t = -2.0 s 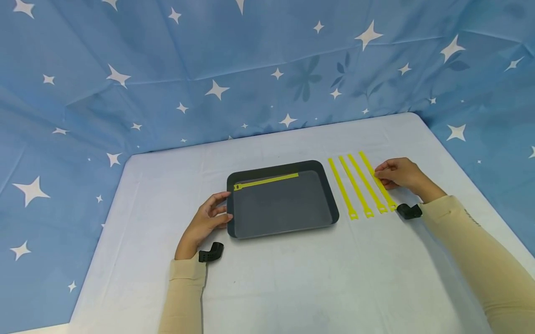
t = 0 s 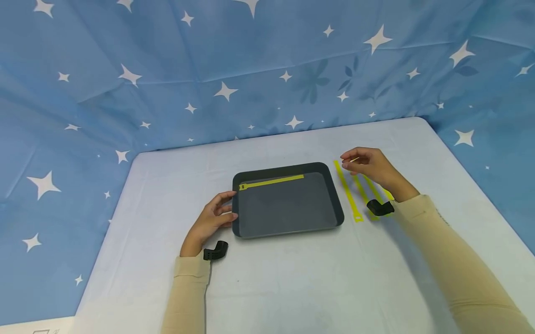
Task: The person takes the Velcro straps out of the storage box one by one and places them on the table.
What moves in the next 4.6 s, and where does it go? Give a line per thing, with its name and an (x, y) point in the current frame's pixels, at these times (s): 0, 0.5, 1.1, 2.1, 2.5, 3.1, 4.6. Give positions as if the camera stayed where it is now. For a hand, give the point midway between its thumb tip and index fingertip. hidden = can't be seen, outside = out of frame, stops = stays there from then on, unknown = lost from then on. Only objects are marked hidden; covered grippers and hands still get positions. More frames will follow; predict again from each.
right hand: (348, 162) (336, 162) (321, 163) (301, 169) (295, 171) (287, 177) (285, 181)

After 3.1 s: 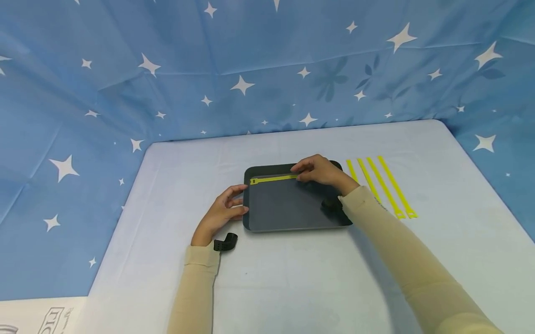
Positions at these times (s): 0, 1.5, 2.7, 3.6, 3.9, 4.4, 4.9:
yellow Velcro strap: (283, 178) (288, 180) (312, 166) (337, 178) (349, 177) (370, 173) (384, 174)
right hand: (300, 175) (297, 178) (317, 161) (340, 170) (352, 170) (373, 166) (386, 165)

